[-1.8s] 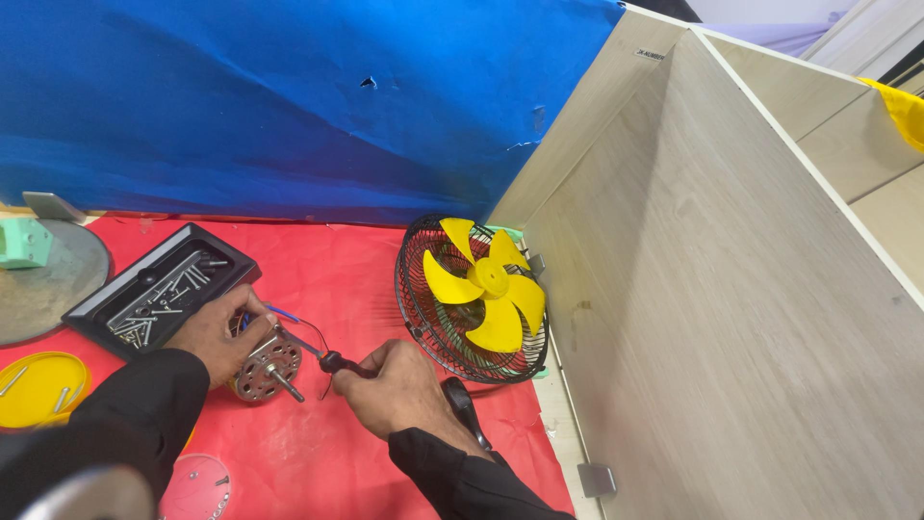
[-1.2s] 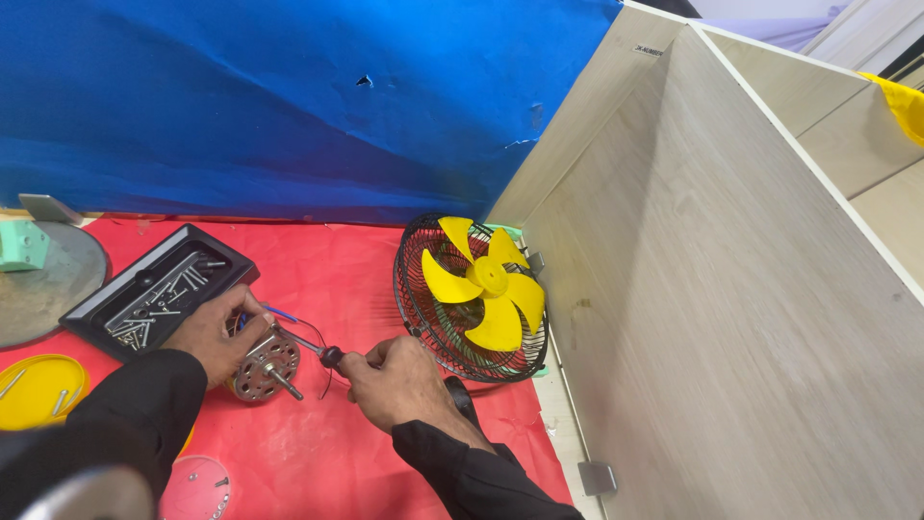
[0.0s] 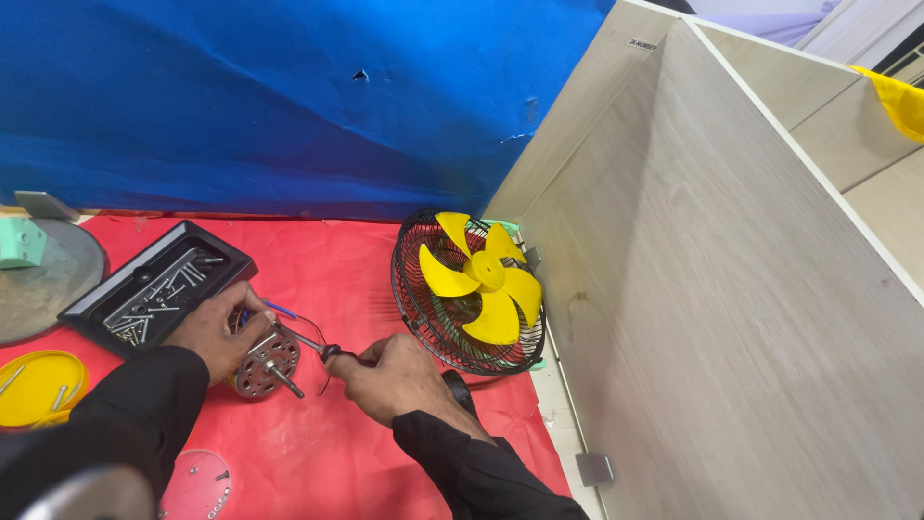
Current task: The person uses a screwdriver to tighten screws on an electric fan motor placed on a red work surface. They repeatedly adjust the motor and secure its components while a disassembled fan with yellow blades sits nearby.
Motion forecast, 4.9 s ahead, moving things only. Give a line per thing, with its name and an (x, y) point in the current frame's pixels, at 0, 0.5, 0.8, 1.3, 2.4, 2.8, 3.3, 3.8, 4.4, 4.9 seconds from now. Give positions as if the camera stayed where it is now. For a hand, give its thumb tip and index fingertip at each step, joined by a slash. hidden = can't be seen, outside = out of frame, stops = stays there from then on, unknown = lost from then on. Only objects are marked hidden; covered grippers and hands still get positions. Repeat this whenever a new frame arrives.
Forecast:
right hand: (334, 364)/(362, 388) (329, 366)/(360, 394) (339, 365)/(367, 369) (343, 354)/(371, 357) (351, 365)/(381, 371) (340, 385)/(371, 377) (338, 362)/(357, 381) (336, 356)/(361, 362) (331, 363)/(356, 362) (325, 370)/(352, 369)

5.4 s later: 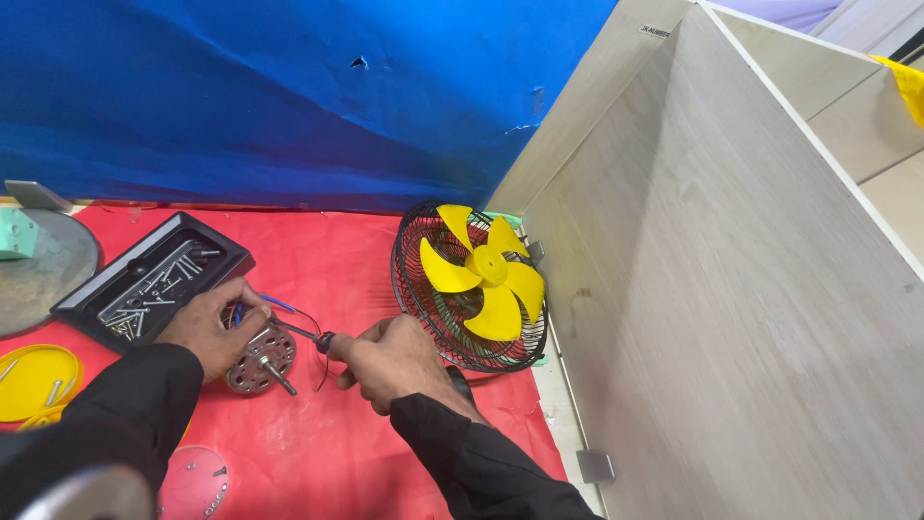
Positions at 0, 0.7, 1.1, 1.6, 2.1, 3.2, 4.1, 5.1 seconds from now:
metal fan motor: (257, 357) (263, 350) (262, 350) (251, 348) stops
black and red screwdriver: (326, 342) (330, 343) (331, 344) (311, 346) (304, 339) stops
left hand: (269, 314)/(260, 317) (272, 309)/(263, 312) (274, 308)/(267, 313) (256, 314)/(252, 313) (256, 346)/(256, 304) (265, 347)/(265, 307) stops
right hand: (332, 344)/(352, 378) (336, 345)/(361, 379) (342, 363)/(365, 363) (328, 369)/(341, 365) (325, 360)/(337, 359) (306, 356)/(322, 358) (304, 365)/(323, 361) (302, 345)/(321, 369)

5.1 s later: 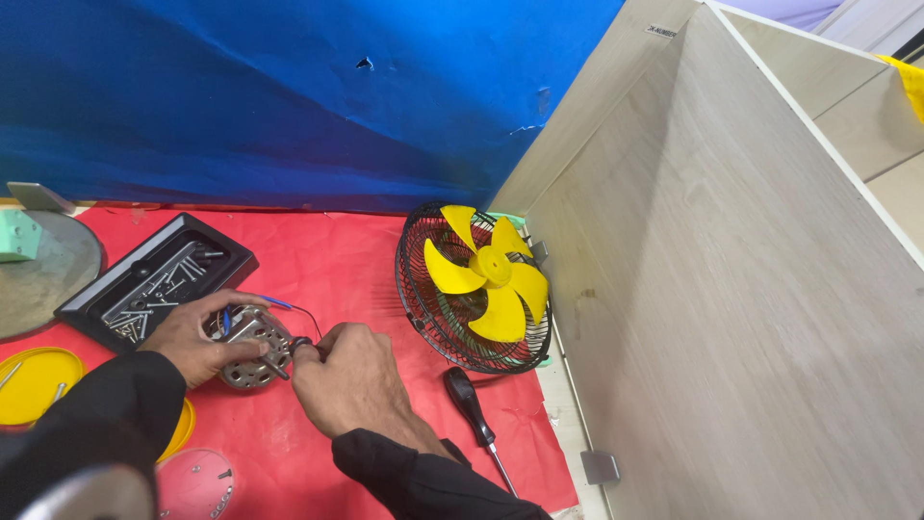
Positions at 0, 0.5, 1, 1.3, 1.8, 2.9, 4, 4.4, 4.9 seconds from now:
black and red screwdriver: (302, 347) (316, 340) (319, 337) (315, 336) (316, 338) (317, 345) stops
right hand: (304, 349)/(323, 372) (332, 358)/(330, 344) (336, 354)/(343, 329) (325, 353)/(337, 341) (324, 352)/(337, 347) stops

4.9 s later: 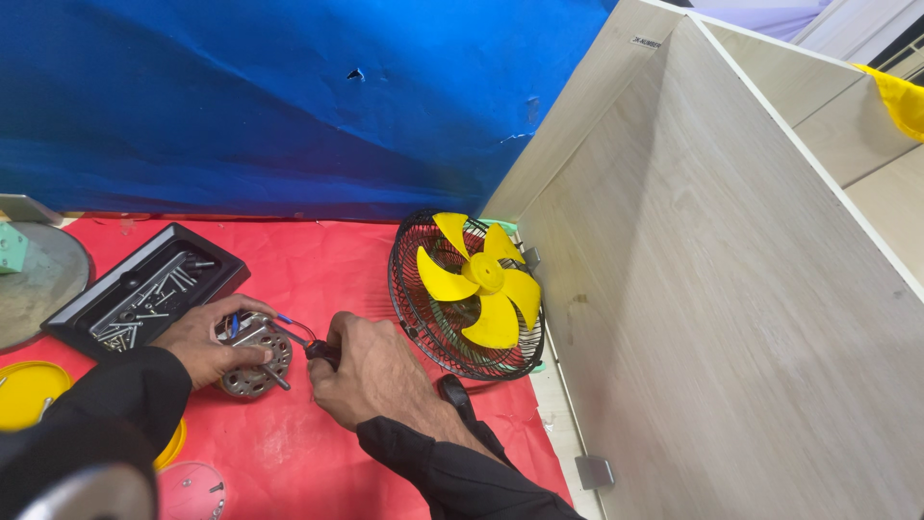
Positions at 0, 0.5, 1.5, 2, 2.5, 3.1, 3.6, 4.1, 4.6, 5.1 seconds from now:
metal fan motor: (251, 355) (247, 355) (241, 354) (243, 352) (243, 350) (245, 351) (245, 350) (240, 356) (228, 357) (233, 365)
black and red screwdriver: (316, 350) (310, 350) (306, 352) (299, 351) (301, 343) (307, 340) (302, 338) (302, 344) (327, 336) (348, 363)
left hand: (276, 358)/(274, 321) (268, 359)/(267, 321) (267, 359)/(265, 321) (263, 356)/(262, 316) (266, 354)/(263, 316) (268, 353)/(265, 316) (269, 352)/(265, 314) (263, 358)/(258, 322) (242, 355)/(236, 320) (247, 374)/(228, 331)
right hand: (321, 360)/(335, 357) (325, 366)/(330, 357) (320, 371)/(342, 371) (304, 350)/(317, 371) (305, 367)/(323, 352) (312, 351)/(330, 345) (305, 355)/(329, 357) (300, 344)/(324, 362) (343, 341)/(337, 358) (352, 383)/(364, 371)

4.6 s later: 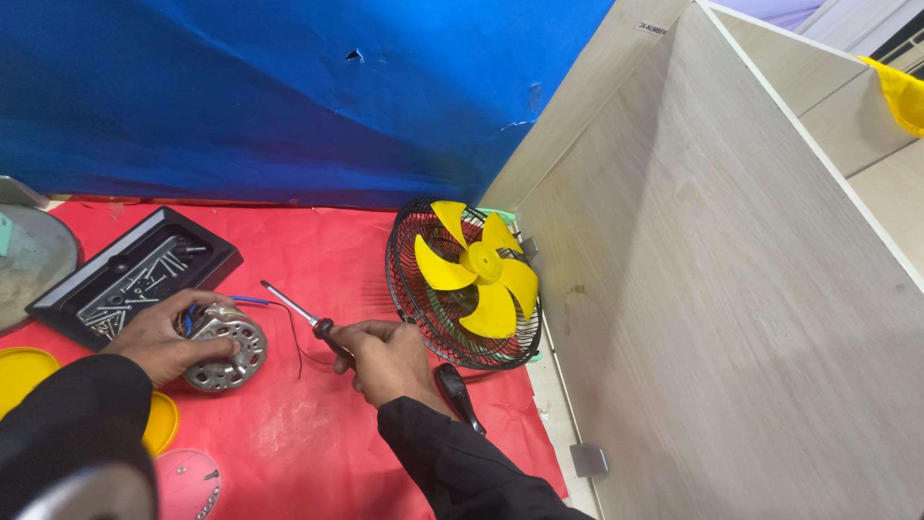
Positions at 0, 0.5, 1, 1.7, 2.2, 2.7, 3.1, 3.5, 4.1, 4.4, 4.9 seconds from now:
black and red screwdriver: (323, 328) (344, 354) (351, 375) (331, 365) (357, 375) stops
long silver screw: hidden hidden hidden hidden hidden hidden (235, 297) (281, 296) (279, 299) (275, 299) (283, 307)
left hand: (237, 346)/(230, 310) (241, 366)/(222, 321) (245, 379)/(227, 306) (116, 304)/(113, 296) (125, 308)/(126, 299) (146, 310)/(120, 310) (221, 316)/(217, 307) (241, 317)/(225, 308) (138, 299)/(147, 287) (143, 295)/(145, 287) (147, 300)/(144, 296)
right hand: (340, 333)/(334, 349) (349, 374)/(361, 363) (358, 395)/(366, 364) (331, 364)/(334, 342) (317, 338)/(316, 327) (311, 328)/(313, 318) (258, 301)/(267, 301) (282, 294)/(281, 304) (275, 299)/(287, 312) (275, 299)/(284, 312) (282, 306)/(293, 318)

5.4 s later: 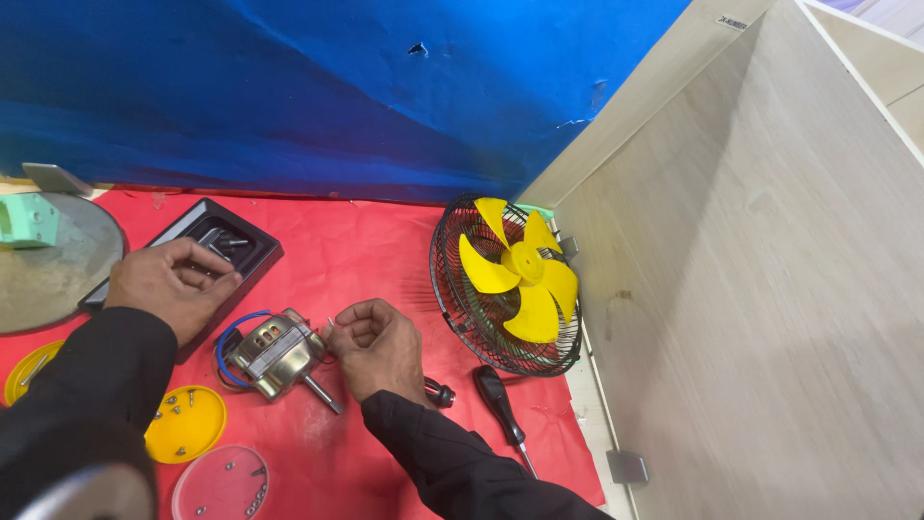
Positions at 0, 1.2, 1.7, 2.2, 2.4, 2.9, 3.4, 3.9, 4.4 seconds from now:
long silver screw: (332, 324) (324, 351) (317, 347) (321, 355) hidden hidden hidden hidden hidden
left hand: (234, 283)/(223, 276) (283, 317)/(278, 306) (285, 322)/(279, 314) (290, 322)/(285, 314) (292, 322)/(285, 313) (293, 323)/(288, 314) (296, 323)/(291, 317) stops
right hand: (325, 329)/(340, 327) (330, 361)/(339, 358) (329, 351)/(327, 345) (328, 360)/(330, 353) (324, 358)/(323, 353) (316, 354)/(319, 355) (334, 360)/(320, 352) (323, 362)/(323, 353) (317, 357)/(324, 354)

